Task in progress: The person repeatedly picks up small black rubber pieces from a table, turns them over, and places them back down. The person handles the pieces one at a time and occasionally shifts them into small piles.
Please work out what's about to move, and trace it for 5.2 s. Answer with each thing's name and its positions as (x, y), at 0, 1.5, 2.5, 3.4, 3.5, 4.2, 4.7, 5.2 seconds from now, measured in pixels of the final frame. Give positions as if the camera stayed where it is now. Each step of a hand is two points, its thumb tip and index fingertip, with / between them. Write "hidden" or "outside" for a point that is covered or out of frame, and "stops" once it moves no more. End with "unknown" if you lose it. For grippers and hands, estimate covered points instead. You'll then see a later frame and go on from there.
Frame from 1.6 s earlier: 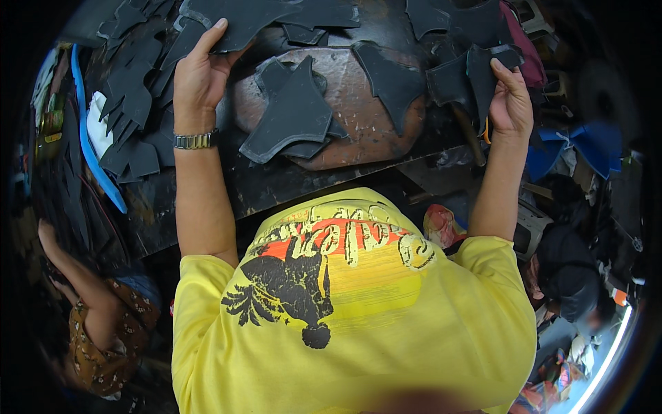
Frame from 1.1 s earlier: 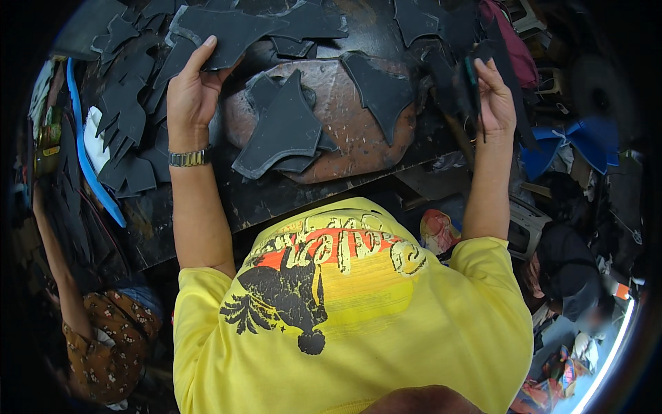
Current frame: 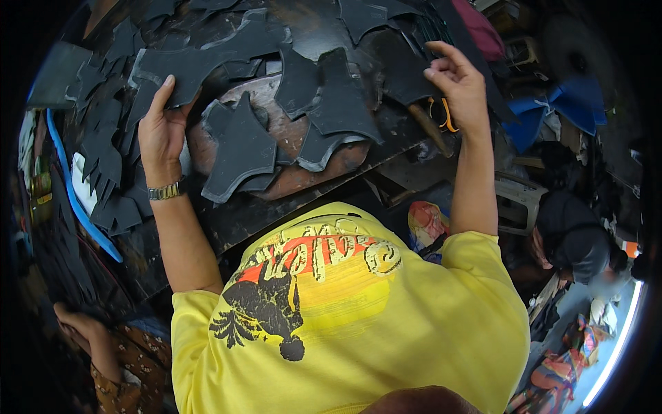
curved black rubber piece: (398, 68) (343, 98) (335, 118) (389, 62) (393, 63) (308, 87) (318, 86) (367, 75)
right hand: (427, 74)/(429, 48) (362, 76)/(364, 32) (347, 93)/(343, 46) (428, 40)/(428, 17) (433, 42)/(431, 20) (348, 112)/(340, 77) (351, 96)/(334, 50) (389, 69)/(388, 47)

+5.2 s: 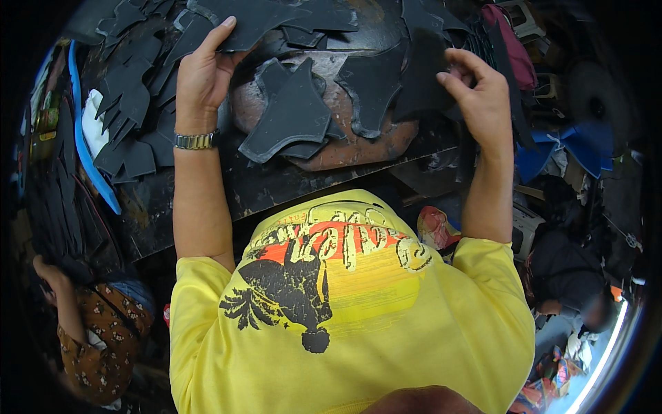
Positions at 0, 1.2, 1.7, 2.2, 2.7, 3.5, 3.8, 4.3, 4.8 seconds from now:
curved black rubber piece: (422, 75) (389, 104) (378, 101) (360, 99) (367, 92) (353, 57) (355, 43) (344, 65) (344, 68)
right hand: (444, 75)/(446, 55) (421, 108)/(411, 120) (405, 116)/(405, 119) (401, 118)/(408, 91) (394, 116)/(404, 89) (378, 76)/(390, 76) (382, 61)/(390, 57) (377, 83)/(384, 72) (390, 183)/(375, 158)

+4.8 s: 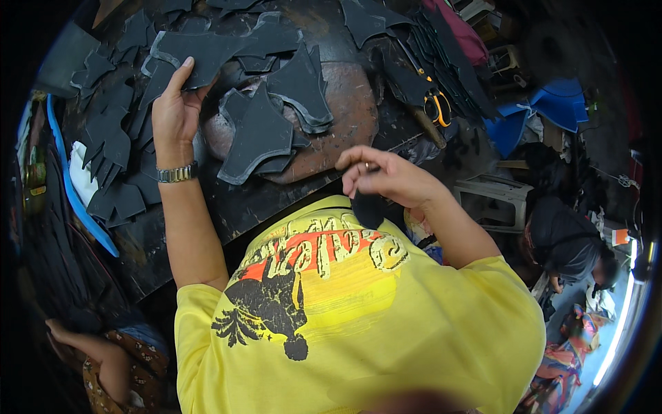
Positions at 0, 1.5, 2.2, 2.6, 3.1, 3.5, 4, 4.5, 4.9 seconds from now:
small black rubber piece: (369, 207) (441, 80) (404, 82) (393, 65) (394, 65) (390, 66) (397, 70) (402, 66) (396, 64)
right hand: (361, 181)/(342, 161) (463, 83)/(473, 66) (424, 82)/(440, 58) (390, 80)/(406, 48) (385, 78)/(395, 46) (393, 80)/(403, 47) (402, 84)/(401, 51) (408, 63)/(411, 31) (395, 72)/(398, 39)

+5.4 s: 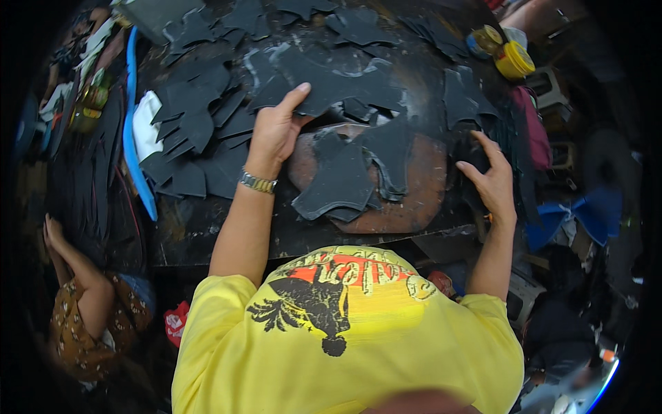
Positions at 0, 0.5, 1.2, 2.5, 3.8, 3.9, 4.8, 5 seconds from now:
stack of black rubber pieces: (319, 83) (323, 84) (326, 86) (278, 119) stops
curved black rubber piece: (362, 27) (362, 27) (362, 27) (362, 27) (366, 28) (365, 28) (373, 37) (387, 14)
left hand: (303, 86)/(308, 84) (302, 84)/(312, 82) (313, 91)/(324, 93) (254, 85)/(303, 78) stops
right hand: (465, 165)/(477, 133) (432, 166)/(439, 132) (344, 51)/(346, 40) (371, 49)/(366, 26) (380, 50)/(379, 34) (380, 48)/(382, 34) (391, 40)/(391, 32) (399, 18)/(401, 16)

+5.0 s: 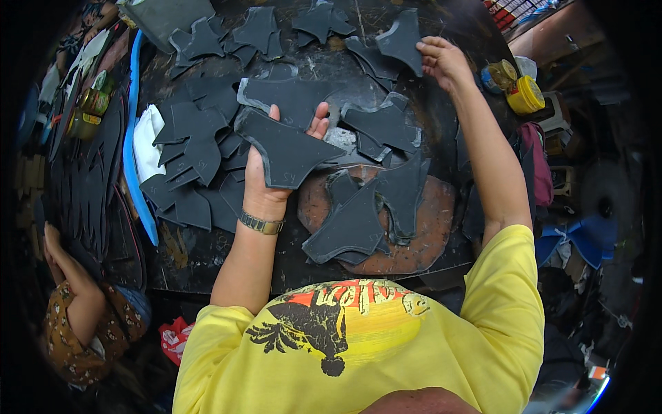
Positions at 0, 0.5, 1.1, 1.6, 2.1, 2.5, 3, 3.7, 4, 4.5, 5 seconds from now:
stack of black rubber pieces: (287, 149) (290, 150) (296, 149) (298, 149) (299, 150) (303, 151) (304, 152) (305, 152) (303, 152) (304, 147) (292, 152)
curved black rubber piece: (402, 40) (387, 62) (371, 60) (365, 56) hidden hidden hidden hidden hidden hidden (387, 65)
left hand: (267, 110)/(316, 106) (271, 112)/(320, 108) (275, 113)/(321, 109) (279, 113)/(320, 108) (280, 114)/(317, 106) (284, 115)/(308, 102) (285, 116)/(308, 103) (284, 116)/(308, 104) (282, 114)/(323, 110) (283, 113)/(298, 98) (285, 111)/(332, 108)
right hand: (414, 46)/(417, 43) (402, 72)/(404, 56) (387, 72)/(376, 51) (374, 64)/(368, 44) (326, 35)/(315, 20) (328, 21)/(323, 8) (340, 19)/(335, 8) (323, 32)/(331, 16) (318, 28)/(329, 22) (333, 25)/(333, 2) (321, 189)/(297, 165)

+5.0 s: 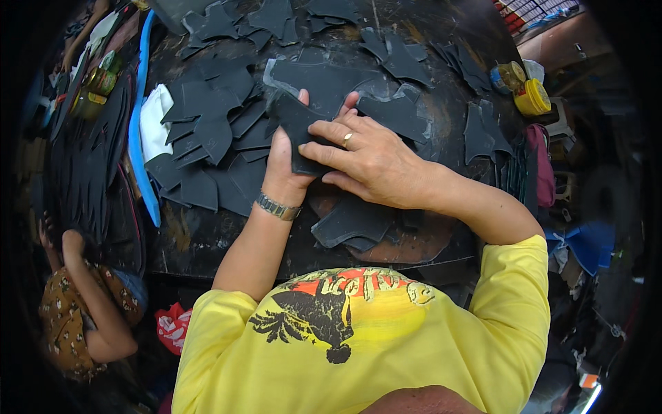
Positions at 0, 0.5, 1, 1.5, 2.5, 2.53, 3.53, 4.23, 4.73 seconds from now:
stack of black rubber pieces: (305, 135) (310, 135) (313, 135) (310, 106) (324, 94) (324, 91) (306, 74) (293, 99) (303, 72)
curved black rubber piece: hidden hidden hidden (334, 86) (391, 8) (393, 4) hidden hidden hidden
left hand: (299, 95)/(347, 95) (295, 92)/(344, 90) (290, 102)/(327, 98) (296, 100)/(320, 90) (307, 105)/(321, 101) (308, 104)/(322, 100) (279, 89)/(289, 79) (275, 83)/(284, 70) (275, 86)/(283, 78)
right hand: (333, 173)/(312, 147) (331, 161)/(311, 102) (325, 157)/(315, 106) (361, 89)/(354, 69) (400, 12)/outside (400, 9)/outside (462, 92)/(457, 65) (403, 224)/(424, 179) (398, 226)/(410, 191)

